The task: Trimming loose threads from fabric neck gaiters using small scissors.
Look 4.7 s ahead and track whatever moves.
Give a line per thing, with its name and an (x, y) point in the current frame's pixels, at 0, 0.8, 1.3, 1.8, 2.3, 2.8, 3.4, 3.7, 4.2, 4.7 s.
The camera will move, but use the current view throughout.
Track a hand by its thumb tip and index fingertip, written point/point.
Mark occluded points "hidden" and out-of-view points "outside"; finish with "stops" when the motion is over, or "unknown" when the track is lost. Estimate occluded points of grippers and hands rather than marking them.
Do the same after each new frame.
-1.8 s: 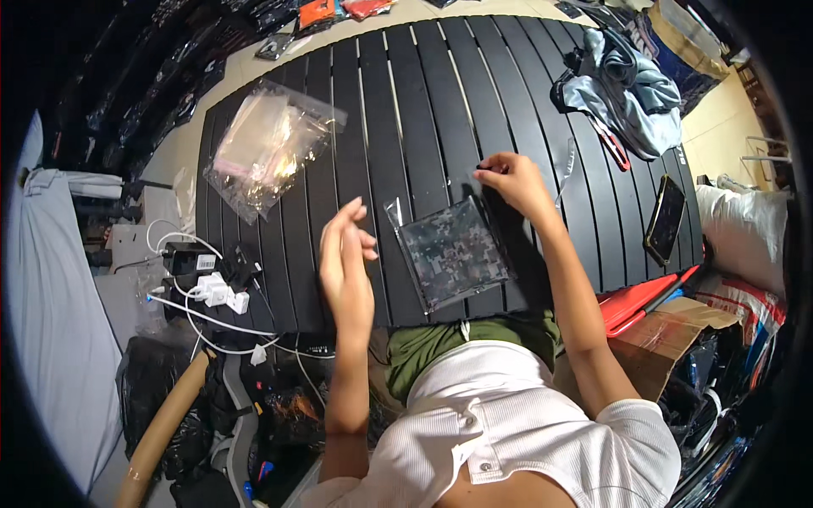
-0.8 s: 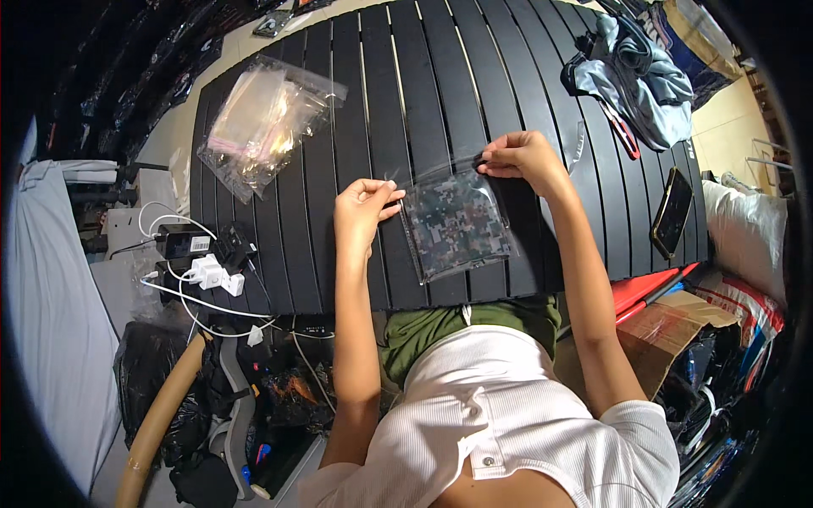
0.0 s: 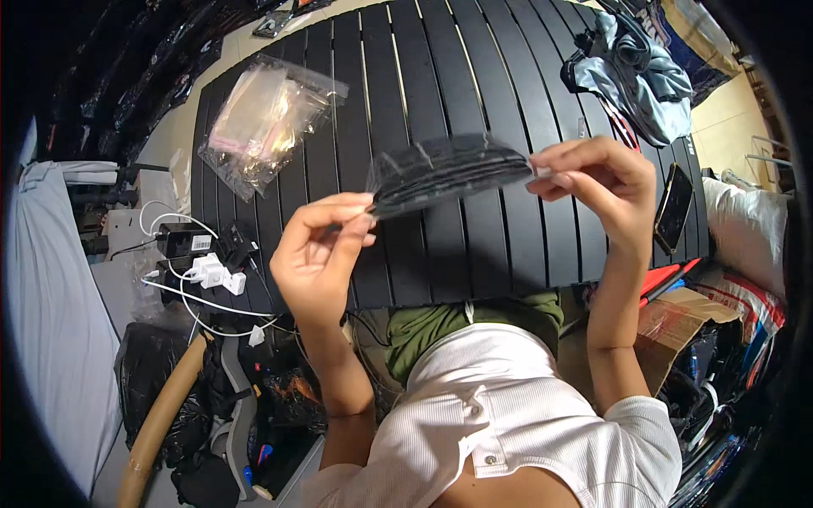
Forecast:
camouflage POLICE gaiter in clear bag: (450, 175) (460, 218) (460, 215) (461, 215) (462, 215) (465, 218) (464, 218) (463, 220) (461, 223) (454, 224)
left hand: (361, 219)/(352, 208) (406, 165)/(405, 171) (401, 171)/(401, 171) (400, 178)/(399, 174) (401, 189)/(400, 186) (401, 202)/(404, 196) (404, 207)/(408, 203) (400, 213)/(406, 204) (430, 217)/(423, 180) (446, 236)/(408, 183)
right hand: (561, 175)/(559, 168) (498, 145)/(493, 150) (501, 149)/(497, 152) (501, 160)/(497, 154) (508, 169)/(501, 163) (513, 178)/(507, 171) (510, 185)/(506, 179) (518, 191)/(507, 180) (490, 213)/(481, 169) (477, 240)/(479, 181)

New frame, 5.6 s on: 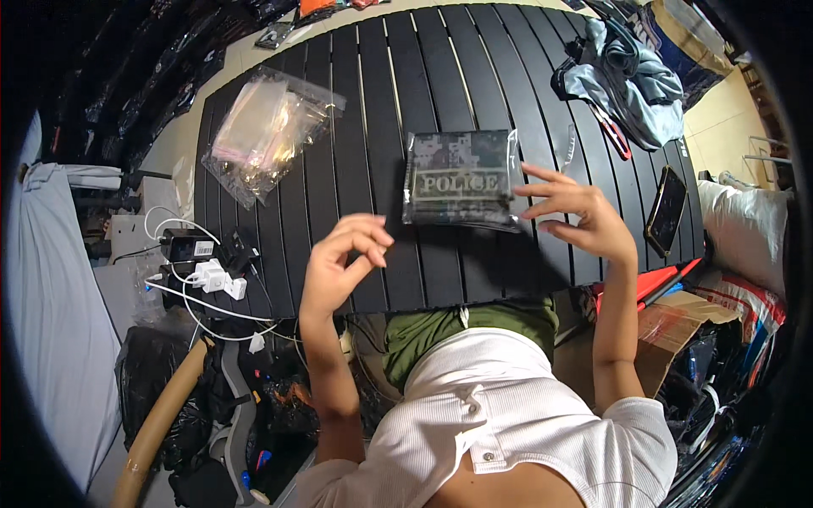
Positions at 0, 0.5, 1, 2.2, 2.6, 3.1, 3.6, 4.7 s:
camouflage POLICE gaiter in clear bag: (461, 179) (460, 178) (462, 181) (466, 183) (463, 186) (458, 199) (407, 207) (451, 206)
left hand: (379, 255)/(374, 263) (449, 163)/(446, 132) unknown
right hand: (552, 228)/(532, 215) (467, 175)/(482, 135) (466, 184)/(477, 142) (517, 173)/(529, 146) (495, 168)/(510, 149) (488, 171)/(496, 145) (456, 180)/(461, 146) (485, 203)/(514, 151)

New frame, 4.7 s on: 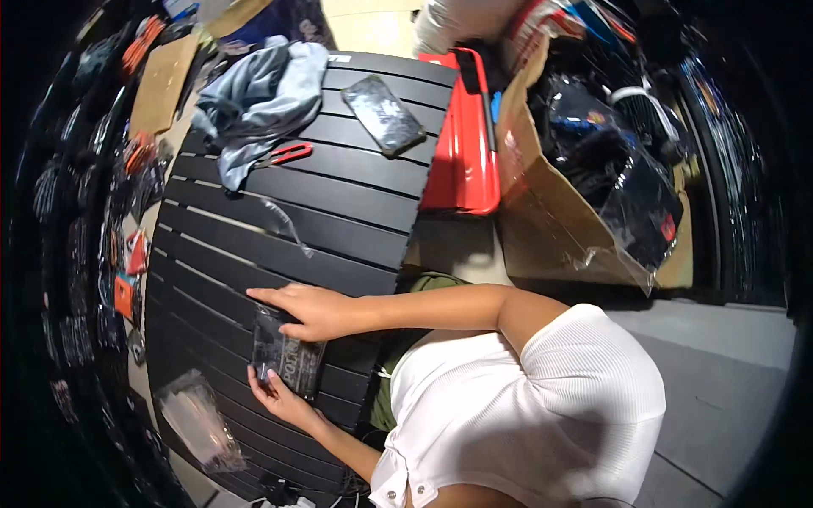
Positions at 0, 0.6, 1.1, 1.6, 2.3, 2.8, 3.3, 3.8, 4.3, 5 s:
camouflage POLICE gaiter in clear bag: (287, 352) (288, 349) (287, 347) (291, 347) (289, 359) (291, 354) (294, 353) (286, 362) (283, 375) (296, 377)
thin clear plastic strip: (286, 224) (286, 224) (286, 224) (286, 224) (286, 224) (286, 224) (286, 224) (261, 249) (271, 384) (271, 450)
left hand: (267, 374)/(249, 369) (276, 367)/(257, 362) (299, 357)/(280, 346) (293, 370)/(264, 374) (293, 361)/(266, 356) (299, 355)/(271, 351) (302, 352)/(272, 352) (299, 364)/(269, 362) (273, 398)/(266, 391) (290, 386)/(266, 387)
right hand: (287, 334)/(253, 292) (378, 248)/(366, 237) (359, 229)/(344, 218) (300, 315)/(284, 291) (299, 350)/(266, 343) (303, 352)/(270, 342) (304, 332)/(266, 321) (309, 279)/(283, 248) (308, 365)/(277, 356) (329, 380)/(296, 369)

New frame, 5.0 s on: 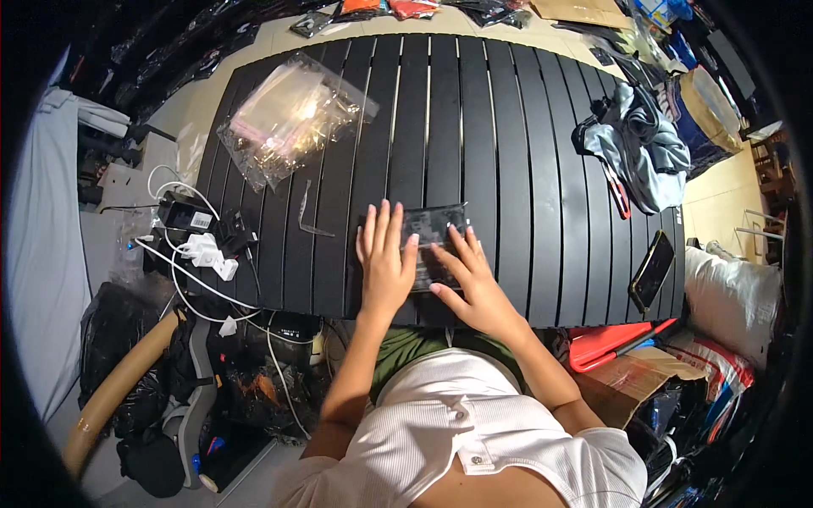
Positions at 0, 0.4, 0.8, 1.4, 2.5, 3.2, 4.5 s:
camouflage POLICE gaiter in clear bag: (429, 246) (394, 258) (353, 285) (318, 359) hidden hidden hidden
light blue neck gaiter: hidden hidden hidden hidden hidden (639, 134) (510, 209)
left hand: (413, 239)/(399, 208) (406, 272)/(391, 238) (325, 300)/(293, 290) (309, 388)/(308, 380) (311, 166)/(286, 145) (440, 190)/(436, 153) (437, 199)/(443, 179)
right hand: (440, 286)/(441, 246) (476, 262)/(472, 237) (484, 244)/(478, 227) (480, 223)/(473, 204) (467, 238)/(464, 225) (576, 168)/(578, 153) (652, 181)/(626, 121)

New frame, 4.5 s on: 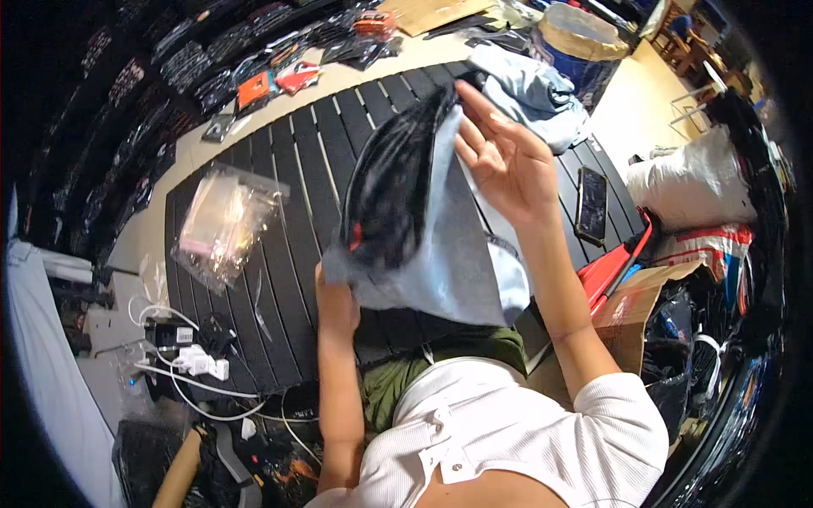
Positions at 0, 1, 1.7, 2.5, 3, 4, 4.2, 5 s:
light blue neck gaiter: (426, 222) (420, 263) (324, 279) (373, 282) (408, 274) (402, 274) stops
red thread snips: (514, 161) (514, 161) (514, 161) hidden hidden (511, 165) (503, 161) (425, 217)
left hand: (347, 244)/(347, 227) (380, 335)/(362, 333) (353, 335)/(340, 335) (224, 364)/(235, 363) (268, 293)/(277, 289) (272, 310)/(282, 309) (276, 309)/(284, 309) (292, 310)/(287, 297)
right hand: (502, 130)/(461, 95) (346, 195)/(353, 178) (475, 186)/(471, 193) (522, 166)/(520, 165) (495, 163)/(490, 153) (515, 162)/(524, 155) (500, 165)/(509, 155) (432, 225)/(438, 210)

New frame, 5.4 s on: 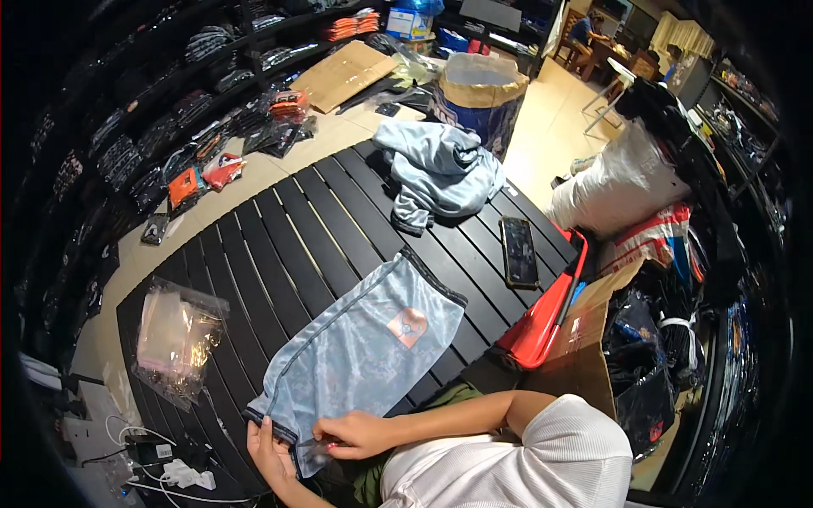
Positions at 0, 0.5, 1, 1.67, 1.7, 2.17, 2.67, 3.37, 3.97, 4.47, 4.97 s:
light blue neck gaiter: (358, 349) (360, 348) (352, 357) (343, 367) (343, 367) (347, 362) (348, 360) (357, 350) (354, 365) (359, 372) (350, 377)
red thread snips: (324, 448) (328, 408) (322, 422) (317, 416) (315, 415) (305, 420) (304, 421) (311, 373) (401, 269) (413, 294) (442, 276)
left hand: (265, 420)/(261, 410) (280, 416)/(277, 410) (280, 426)/(276, 419) (278, 427)/(272, 414) (278, 427)/(271, 414) (281, 428)/(257, 412) (277, 428)/(261, 412) (265, 436)/(251, 427) (317, 352)/(314, 334) (384, 311)/(381, 321) (357, 327)/(364, 320)
right hand: (331, 447)/(321, 434) (331, 420)/(319, 397) (332, 428)/(316, 406) (326, 425)/(320, 402) (325, 427)/(320, 404) (314, 431)/(321, 411) (312, 431)/(322, 415) (316, 380)/(312, 361) (395, 284)/(408, 275) (399, 326)/(416, 304) (422, 285)/(430, 280)

